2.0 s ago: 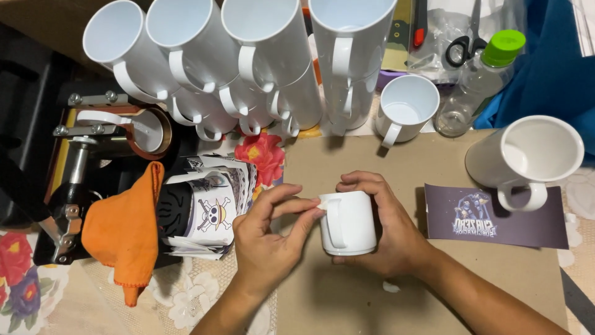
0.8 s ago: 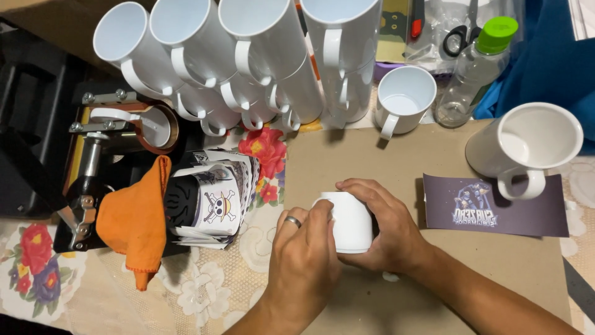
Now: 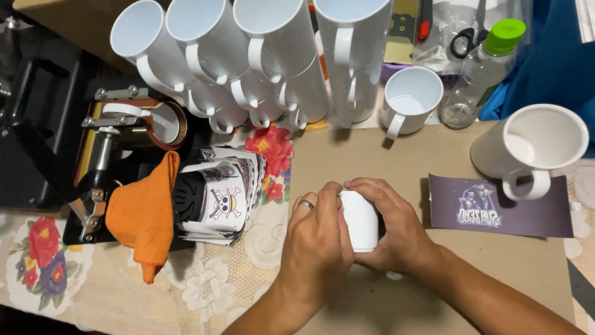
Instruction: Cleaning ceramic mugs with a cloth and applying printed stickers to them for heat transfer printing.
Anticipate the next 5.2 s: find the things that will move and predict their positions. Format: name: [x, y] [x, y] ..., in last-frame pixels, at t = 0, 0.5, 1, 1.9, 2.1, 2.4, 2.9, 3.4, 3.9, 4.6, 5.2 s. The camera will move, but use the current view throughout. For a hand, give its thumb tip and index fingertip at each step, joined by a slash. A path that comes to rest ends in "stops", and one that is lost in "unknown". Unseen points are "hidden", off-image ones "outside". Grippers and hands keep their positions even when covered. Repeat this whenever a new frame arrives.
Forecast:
white mug: [358, 221] [359, 219] [354, 208] [347, 215] [350, 213] [354, 218] [357, 220] stops
small white cleaning wad: hidden hidden [286, 213] [316, 195] [327, 200] [325, 201] hidden hidden hidden hidden hidden
left hand: [333, 206]/[341, 188] [336, 202]/[344, 189] [282, 225]/[238, 208] [310, 203]/[289, 189] [320, 208]/[301, 192] [316, 211]/[303, 200] [350, 233]/[344, 199] [339, 214]/[336, 202] [342, 208]/[334, 190] [343, 239]/[340, 230] [335, 212]/[337, 203]
right hand: [336, 242]/[350, 189] [336, 242]/[352, 188] [338, 246]/[352, 173] [345, 248]/[350, 184] [336, 260]/[343, 177] [343, 260]/[340, 190] [342, 245]/[341, 195] [338, 256]/[337, 195] stops

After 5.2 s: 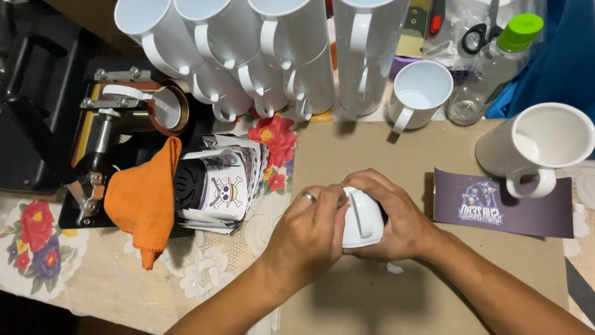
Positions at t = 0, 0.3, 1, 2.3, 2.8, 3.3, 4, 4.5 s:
left hand: [342, 205]/[343, 196] [351, 240]/[352, 232] [342, 214]/[346, 205] [315, 213]/[296, 174] [340, 209]/[347, 194] [338, 211]/[354, 190] [357, 210]/[362, 188] [325, 203]/[356, 199]

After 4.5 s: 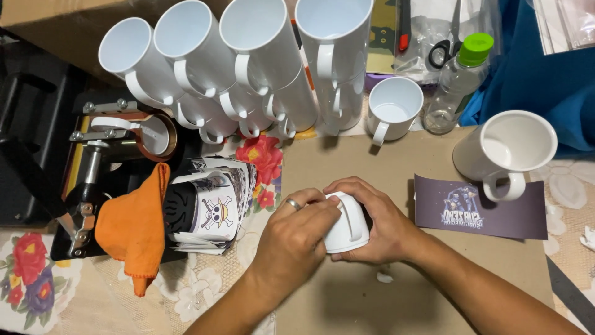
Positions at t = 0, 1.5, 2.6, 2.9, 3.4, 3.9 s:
left hand: [308, 218]/[337, 212] [320, 237]/[334, 239] [307, 222]/[336, 228] [320, 250]/[340, 245] [338, 235]/[334, 218] [340, 249]/[337, 236]

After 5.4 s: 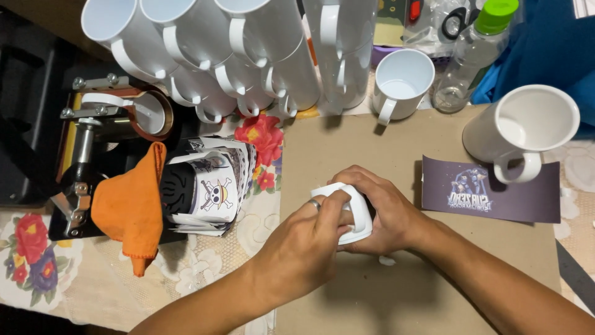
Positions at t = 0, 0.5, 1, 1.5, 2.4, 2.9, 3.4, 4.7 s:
white mug: [350, 212] [341, 213] [341, 211] [338, 215] [344, 211] [342, 208] [343, 211] [339, 192]
small white cleaning wad: hidden [329, 229] [329, 248] [329, 269] [341, 232] [318, 221] [321, 178] [317, 296]
left hand: [337, 227]/[346, 207] [319, 233]/[298, 214] [330, 236]/[331, 224] [307, 264]/[285, 259] [333, 238]/[333, 223] [311, 231]/[287, 216] [317, 185]/[300, 166] [363, 254]/[352, 245]
right hand: [331, 244]/[332, 187] [331, 252]/[330, 188] [332, 244]/[330, 188] [334, 251]/[329, 186] [332, 243]/[333, 185] [333, 244]/[337, 183] [335, 243]/[336, 181] [333, 214]/[347, 178]

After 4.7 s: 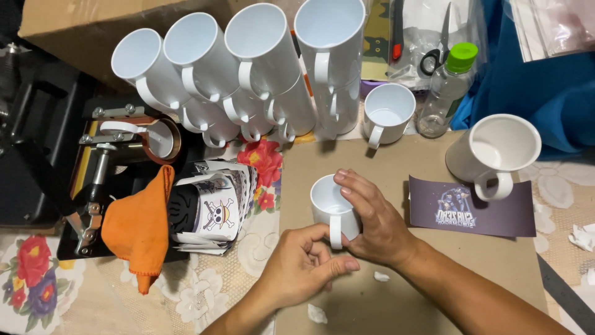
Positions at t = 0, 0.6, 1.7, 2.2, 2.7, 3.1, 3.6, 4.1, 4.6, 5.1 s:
white mug: [335, 207] [297, 179] [396, 81] stops
left hand: [358, 264]/[347, 256] [284, 226]/[286, 224] [418, 151]/[386, 128] [410, 152]/[383, 129] [377, 162]/[359, 154] [389, 146]/[377, 157] [351, 199]/[363, 194] [262, 172]/[243, 170] outside [192, 15]/outside
right hand: [330, 228]/[342, 193] [323, 220]/[360, 155] [326, 214]/[348, 220] [326, 213]/[348, 221] [331, 216]/[350, 225] [330, 216]/[342, 220] [336, 220]/[338, 221] [317, 222]/[341, 227] [318, 217]/[339, 223] [322, 221]/[348, 226]

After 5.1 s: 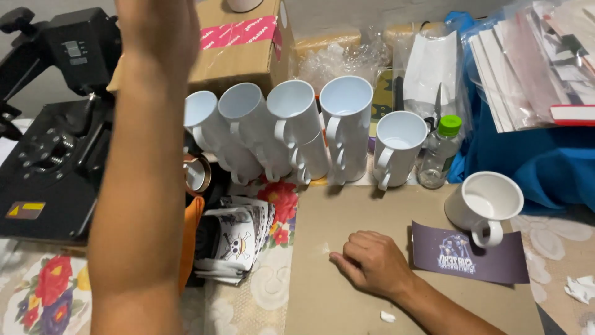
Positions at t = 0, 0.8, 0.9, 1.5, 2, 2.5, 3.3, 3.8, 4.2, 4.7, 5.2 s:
left hand: [270, 100]/[233, 23] [365, 318]/[338, 230] [361, 315]/[337, 233] [361, 313]/[336, 233] [359, 311]/[333, 231] [358, 307]/[332, 230] [358, 307]/[334, 230] [357, 305]/[332, 228] [357, 305]/[333, 229] [355, 307]/[333, 230] [360, 315]/[336, 232]
right hand: [332, 256]/[355, 262] [362, 304]/[371, 272] [362, 306]/[374, 276] [365, 302]/[373, 274] [363, 300]/[384, 296] [363, 299]/[377, 280] [367, 296]/[379, 284] [365, 298]/[377, 286] [367, 297]/[381, 294] [383, 289]/[384, 286] [382, 293]/[389, 292]

